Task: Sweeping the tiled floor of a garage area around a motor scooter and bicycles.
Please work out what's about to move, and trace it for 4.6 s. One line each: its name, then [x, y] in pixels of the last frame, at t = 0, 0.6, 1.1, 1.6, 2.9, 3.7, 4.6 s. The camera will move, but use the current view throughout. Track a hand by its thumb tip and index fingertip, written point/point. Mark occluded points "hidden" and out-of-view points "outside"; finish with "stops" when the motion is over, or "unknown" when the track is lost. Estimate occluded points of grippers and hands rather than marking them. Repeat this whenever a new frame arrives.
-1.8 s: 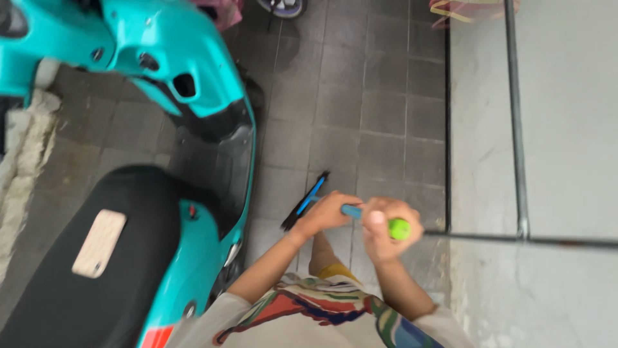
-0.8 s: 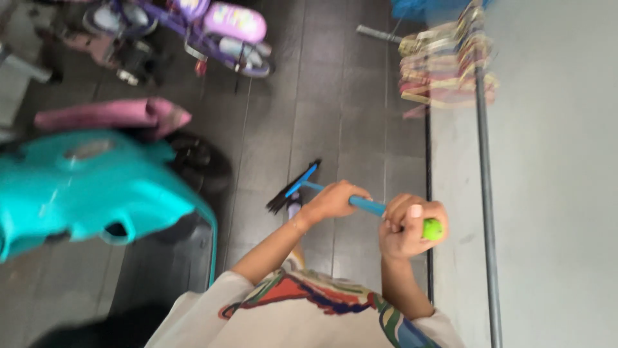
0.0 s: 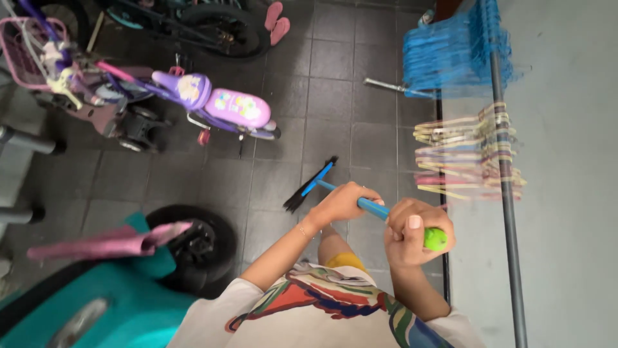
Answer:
blue broom with black bristles and green tip: [364, 203] [375, 113] [357, 61] outside outside outside outside
left hand: [375, 206]/[381, 201] [388, 129]/[390, 128] [365, 83]/[368, 82] [378, 16]/[378, 18] outside outside [376, 8]/[379, 11]
right hand: [416, 217]/[415, 227] [417, 101]/[420, 107] [401, 36]/[400, 45] outside outside outside outside

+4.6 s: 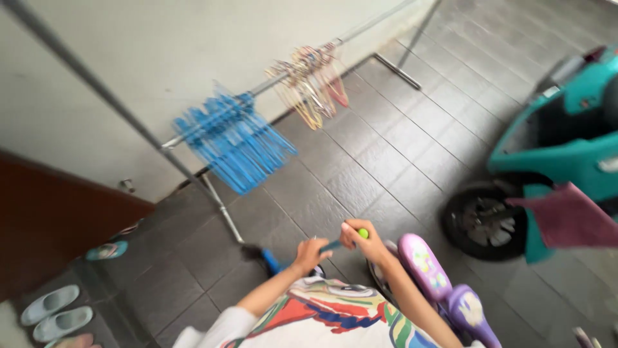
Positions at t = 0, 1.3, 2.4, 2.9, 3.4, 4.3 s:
blue broom with black bristles and green tip: [325, 247] [354, 199] [394, 134] [407, 147] [438, 129] [444, 134]
left hand: [333, 255]/[328, 249] [359, 198]/[358, 195] [399, 164]/[398, 159] [407, 162]/[404, 159] [431, 139]/[436, 136] [435, 145]/[437, 143]
right hand: [344, 225]/[349, 242] [362, 204]/[367, 213] [390, 155]/[398, 162] [456, 121]/[452, 137] [452, 116]/[452, 121] [464, 122]/[470, 132]

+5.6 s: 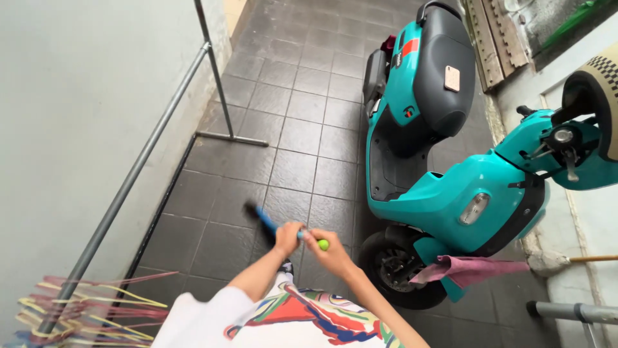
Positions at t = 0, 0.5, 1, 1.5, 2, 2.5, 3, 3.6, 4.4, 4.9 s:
blue broom with black bristles and green tip: [300, 235] [316, 207] [317, 195] [347, 148] [332, 163] [368, 129] [371, 185] [342, 206] [348, 215] [341, 192]
left hand: [303, 231]/[306, 226] [314, 216]/[316, 211] [313, 201]/[317, 198] [342, 156]/[344, 155] [330, 172]/[332, 168] [373, 143]/[372, 138] [367, 233]/[374, 236] [337, 218]/[336, 216] [340, 233]/[345, 237] [334, 202]/[335, 205]
right hand: [305, 236]/[310, 247] [350, 176]/[350, 195] [326, 180]/[329, 191] [375, 124]/[376, 140] [341, 149]/[347, 158] [405, 118]/[403, 130] [376, 172]/[373, 179] [373, 218]/[357, 222] [371, 199]/[360, 212] [359, 188]/[349, 197]

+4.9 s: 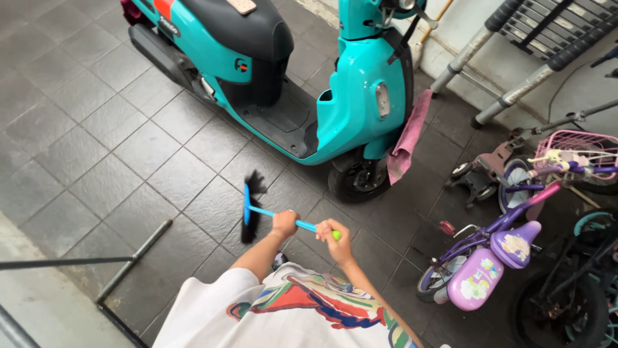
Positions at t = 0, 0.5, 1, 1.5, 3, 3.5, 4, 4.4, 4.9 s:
blue broom with black bristles and green tip: [300, 223] [290, 214] [285, 226] [274, 184] [228, 158] [186, 160] [162, 171] [113, 157] [155, 164]
left hand: [297, 224]/[300, 223] [299, 208]/[297, 206] [289, 226]/[290, 225] [283, 181]/[284, 179] [237, 165]/[238, 163] [207, 165]/[203, 166] [178, 172]/[177, 171] [147, 145]/[147, 148] [174, 169]/[160, 161]
right hand: [324, 223]/[325, 236] [314, 218]/[319, 236] [304, 220]/[307, 235] [295, 185]/[298, 200] [244, 130]/[251, 145] [157, 93]/[174, 107] [127, 137]/[149, 143] [136, 153]/[150, 142] [119, 124]/[143, 126]

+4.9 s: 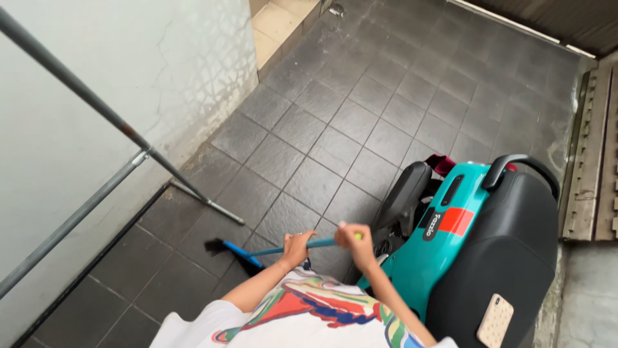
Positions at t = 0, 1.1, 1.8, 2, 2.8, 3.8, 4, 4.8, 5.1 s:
blue broom with black bristles and green tip: [311, 244] [329, 221] [330, 177] [323, 175] [331, 131] [322, 142] [350, 164] [400, 161] [388, 173]
left hand: [311, 245]/[318, 231] [329, 226]/[330, 222] [331, 177]/[332, 174] [320, 184]/[325, 175] [346, 149]/[345, 143] [336, 159]/[335, 154] [349, 176]/[350, 165] [405, 168]/[404, 163] [390, 210]/[390, 208]
right hand: [343, 224]/[346, 245] [367, 188]/[371, 210] [353, 182]/[357, 191] [364, 145]/[369, 166] [346, 153]/[355, 161] [350, 160]/[355, 170] [383, 138]/[387, 158] [428, 157]/[425, 172] [404, 163]/[404, 173]

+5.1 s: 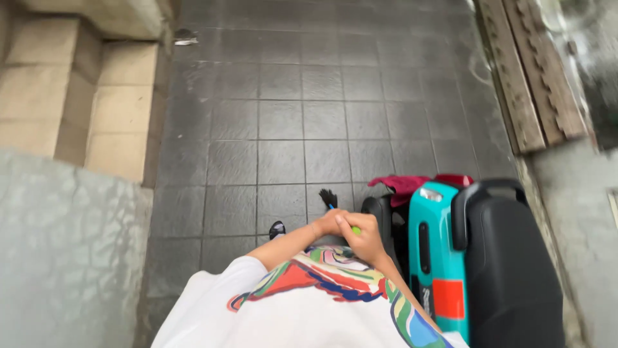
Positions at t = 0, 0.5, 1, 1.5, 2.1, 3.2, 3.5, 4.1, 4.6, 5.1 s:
blue broom with black bristles and green tip: [333, 209] [332, 214] [372, 227] [332, 215] [366, 203] [427, 170] [382, 169] [414, 158] [422, 159] [449, 158]
left hand: [356, 231]/[355, 227] [334, 220]/[334, 217] [372, 232]/[376, 230] [327, 216]/[331, 215] [368, 210]/[371, 204] [424, 180]/[428, 178] [378, 174]/[382, 173] [403, 171]/[405, 170] [414, 166]/[419, 166] [433, 166]/[434, 167]
right hand: [339, 218]/[344, 225] [358, 213]/[352, 231] [396, 230]/[385, 245] [388, 220]/[376, 238] [378, 198]/[373, 212] [448, 160]/[451, 163] [419, 169]/[424, 170] [478, 159]/[461, 169] [465, 155]/[450, 166] [531, 160]/[513, 170]

